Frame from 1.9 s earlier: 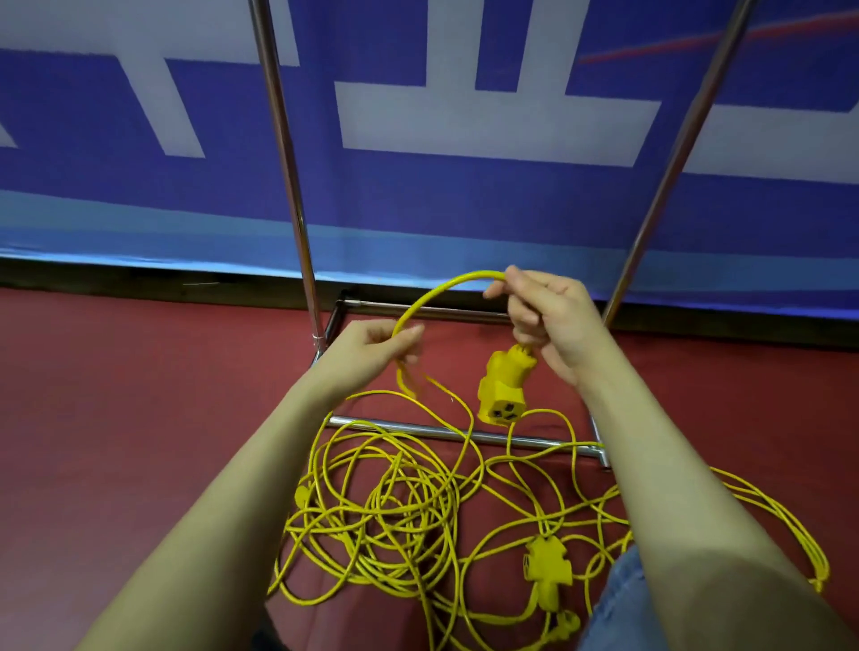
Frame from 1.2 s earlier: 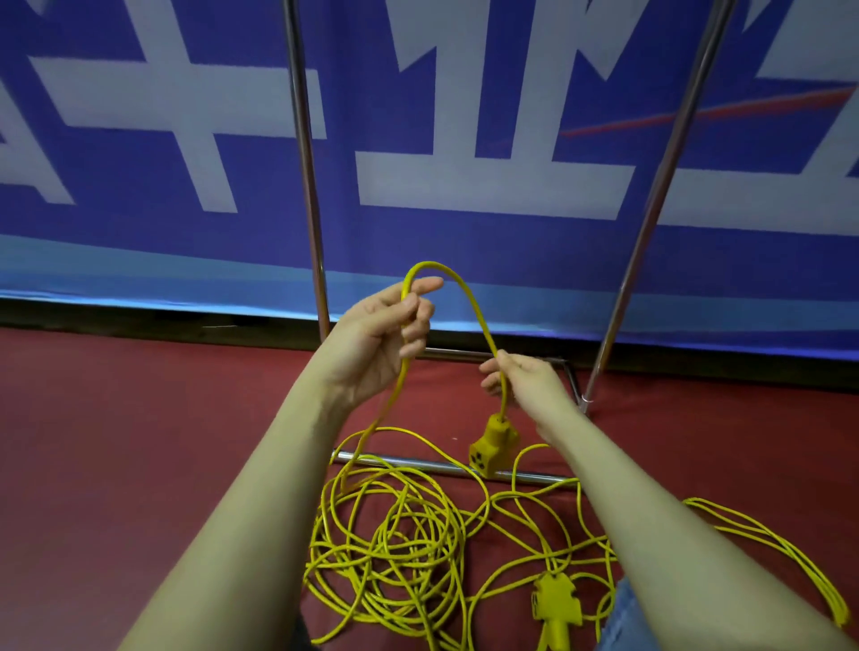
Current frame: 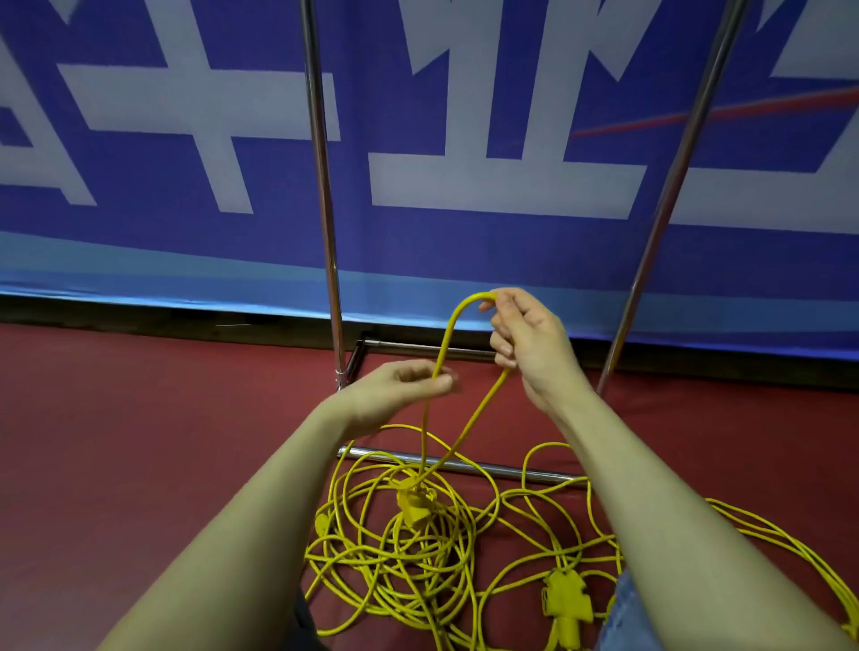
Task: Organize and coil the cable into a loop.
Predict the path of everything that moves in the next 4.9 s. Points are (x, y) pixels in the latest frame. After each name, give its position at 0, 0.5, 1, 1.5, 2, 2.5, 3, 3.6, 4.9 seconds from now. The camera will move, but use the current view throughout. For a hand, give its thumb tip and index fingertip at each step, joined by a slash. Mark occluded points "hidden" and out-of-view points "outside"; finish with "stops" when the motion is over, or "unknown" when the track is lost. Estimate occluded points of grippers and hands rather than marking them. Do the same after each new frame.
yellow extension cord: (416, 497) (427, 482) (394, 472) (423, 509) (456, 519) (447, 483) (464, 496) (414, 459) (417, 471)
left hand: (452, 382)/(459, 386) (415, 304)/(425, 318) (416, 282)/(422, 309) (428, 335)/(440, 346) (486, 383)/(497, 385) (432, 302)/(444, 297) (430, 318)/(453, 327) (411, 298)/(416, 303) (434, 312)/(439, 307)
right hand: (496, 294)/(479, 310) (522, 309)/(516, 323) (516, 346)/(516, 354) (529, 304)/(514, 308) (539, 290)/(527, 291) (441, 383)/(426, 386) (453, 350)/(446, 359) (508, 307)/(487, 314) (436, 405)/(426, 396)

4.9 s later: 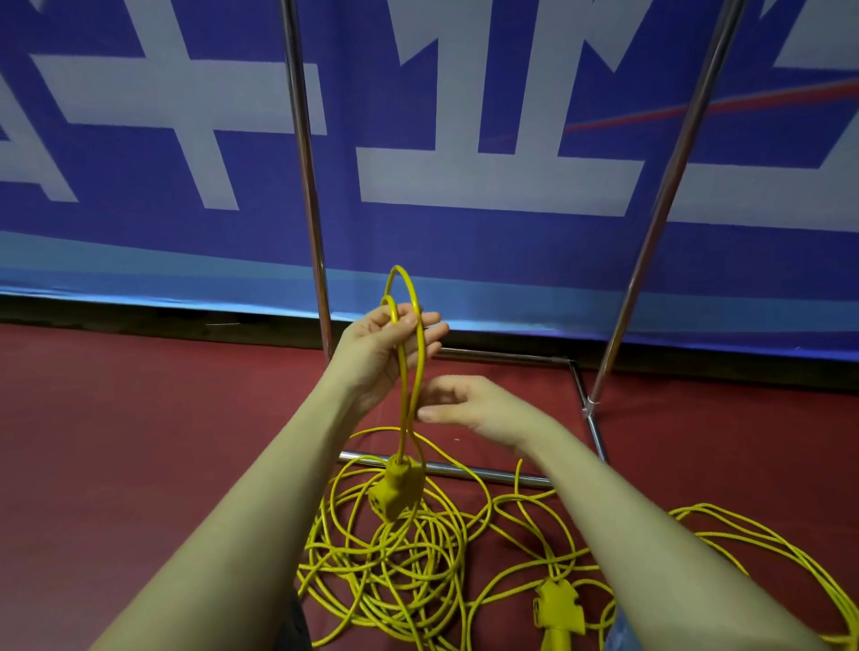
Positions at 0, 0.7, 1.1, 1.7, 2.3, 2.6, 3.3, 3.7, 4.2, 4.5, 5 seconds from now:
yellow extension cord: (397, 486) (340, 476) (388, 501) (381, 478) (370, 484) (381, 494) (361, 480) (369, 490) (397, 498) stops
left hand: (417, 317)/(422, 312) (360, 321)/(374, 318) (407, 344)/(417, 362) (399, 307)/(406, 332) (395, 331)/(408, 356) (407, 319)/(420, 342) (388, 311)/(404, 343) (402, 341)/(416, 363) (431, 345)/(432, 370) (401, 297)/(409, 319) (442, 352)/(457, 373)
right hand: (420, 414)/(409, 405) (479, 359)/(474, 366) (434, 379)/(436, 386) (475, 379)/(473, 384) (481, 344)/(483, 352) (475, 325)/(471, 338) (508, 322)/(492, 333) (515, 314)/(514, 313) (493, 325)/(486, 326) (493, 369)/(491, 370) (507, 310)/(492, 313)

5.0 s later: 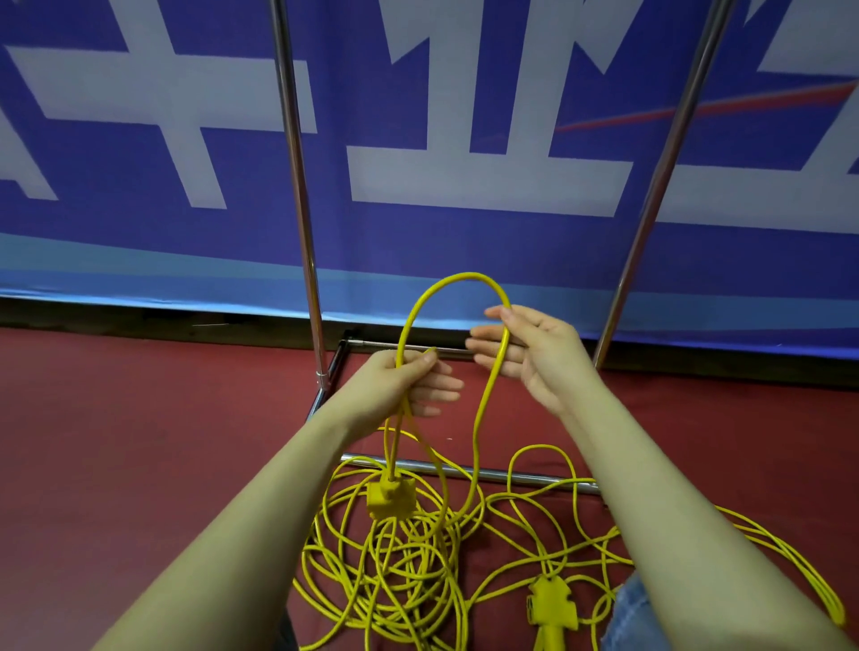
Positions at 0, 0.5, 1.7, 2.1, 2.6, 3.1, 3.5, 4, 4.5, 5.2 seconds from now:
yellow extension cord: (391, 495) (444, 513) (433, 509) (428, 469) (384, 494) (419, 472) (424, 496) (380, 473) (446, 493) (394, 473)
left hand: (436, 353)/(451, 374) (474, 395)/(477, 381) (453, 355)/(465, 355) (433, 320)/(449, 322) (416, 331)/(432, 345) (439, 355)/(454, 367) (422, 308)/(430, 324) (421, 334)/(432, 357) (458, 342)/(463, 363) (420, 303)/(445, 343)
right hand: (501, 310)/(486, 313) (512, 290)/(492, 295) (498, 333)/(488, 349) (456, 382)/(456, 388) (526, 346)/(528, 358) (473, 394)/(484, 406) (496, 380)/(498, 378) (524, 322)/(514, 333) (499, 330)/(495, 341) (510, 328)/(511, 328)

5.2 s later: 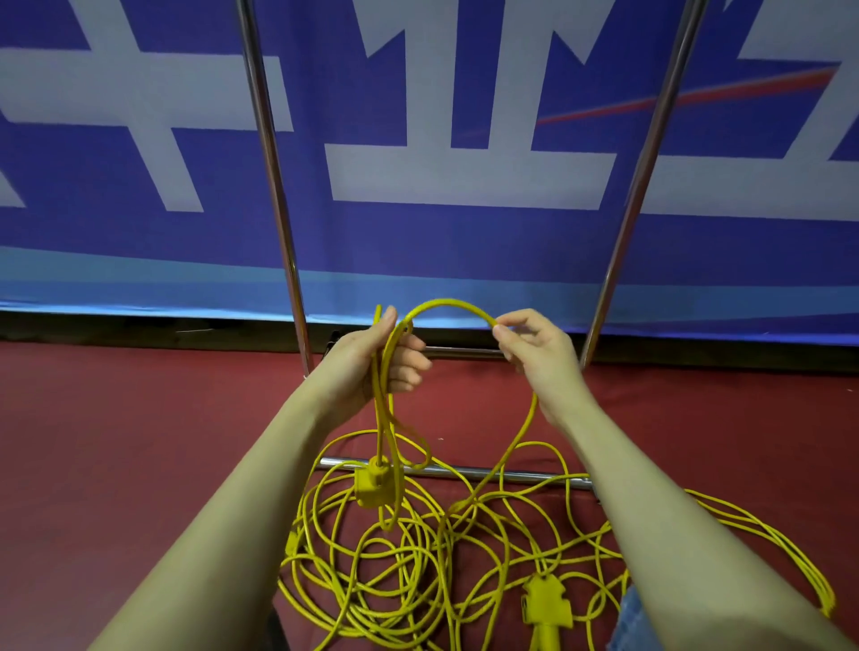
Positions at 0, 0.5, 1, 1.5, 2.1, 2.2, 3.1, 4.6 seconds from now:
yellow extension cord: (377, 483) (385, 494) (397, 491) (383, 461) (347, 475) (354, 473) (397, 486) (389, 467)
left hand: (399, 307)/(426, 347) (420, 352)/(432, 381) (414, 328)/(425, 354) (373, 314)/(395, 324) (373, 312)/(373, 286) (382, 318)/(381, 294) (394, 316)/(407, 339) (384, 309)/(399, 329)
right hand: (494, 329)/(494, 329) (446, 385)/(446, 382) (480, 349)/(481, 354) (495, 347)/(491, 358) (457, 431)/(458, 439) (446, 429)/(443, 436) (466, 383)/(471, 385) (474, 358)/(477, 358)

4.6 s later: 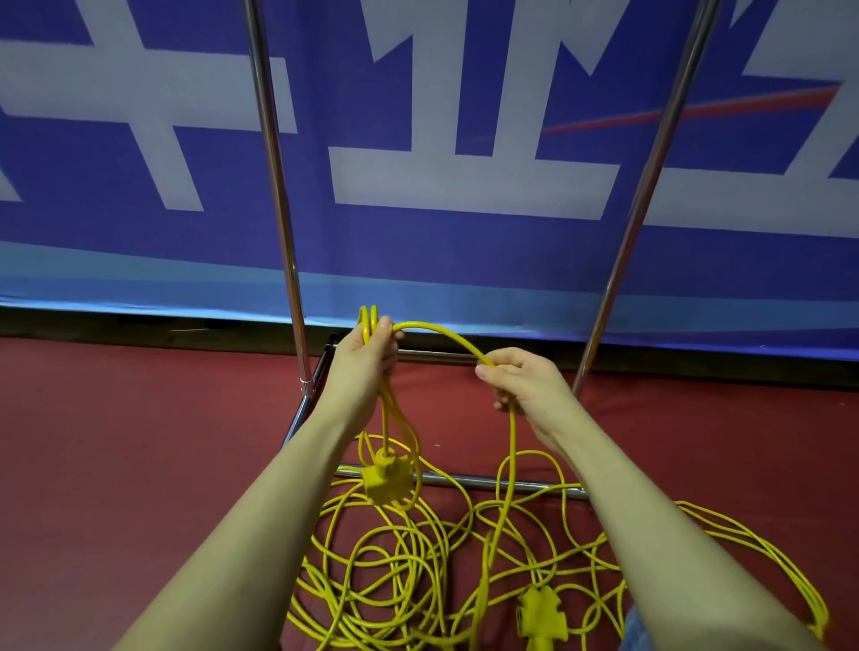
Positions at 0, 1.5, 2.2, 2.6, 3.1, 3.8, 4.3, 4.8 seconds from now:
yellow extension cord: (388, 478) (391, 505) (400, 513) (389, 507) (406, 501) (398, 537) (450, 484) (412, 505)
left hand: (386, 317)/(402, 337) (411, 349)/(417, 378) (428, 344)/(424, 372) (434, 347)/(412, 386) (404, 313)/(407, 352) (444, 365)/(460, 377) (483, 389)/(488, 388) (443, 361)/(445, 364)
right hand: (476, 368)/(479, 369) (450, 397)/(477, 423) (476, 397)/(478, 404) (481, 355)/(485, 364) (468, 398)/(471, 400) (501, 315)/(485, 315) (495, 295)/(479, 293) (462, 397)/(458, 401)

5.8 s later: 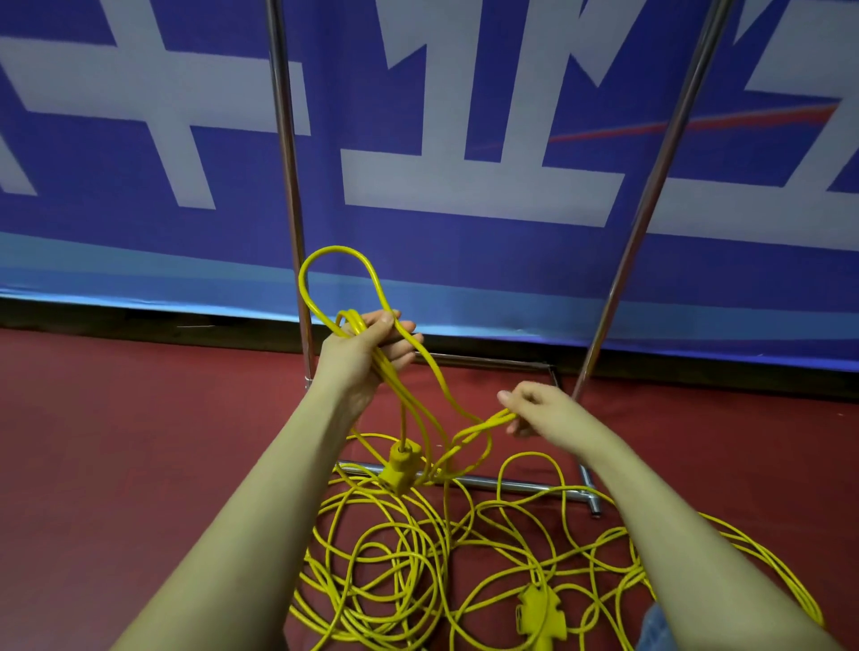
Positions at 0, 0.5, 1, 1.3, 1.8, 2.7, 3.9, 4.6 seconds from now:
yellow extension cord: (403, 467) (409, 500) (385, 484) (385, 497) (452, 491) (420, 474) (382, 468) (402, 471)
left hand: (393, 312)/(401, 316) (400, 318)/(406, 321) (399, 320)/(417, 336) (442, 368)/(457, 378) (475, 378)/(474, 377) (410, 317)/(427, 318) (410, 311)/(419, 309) (408, 312)/(417, 315)
right hand: (499, 398)/(513, 412) (449, 405)/(439, 393) (516, 343)/(497, 351) (523, 307)/(511, 308) (522, 296)/(506, 294) (488, 336)/(476, 356) (423, 376)/(429, 376) (428, 357)/(430, 364)

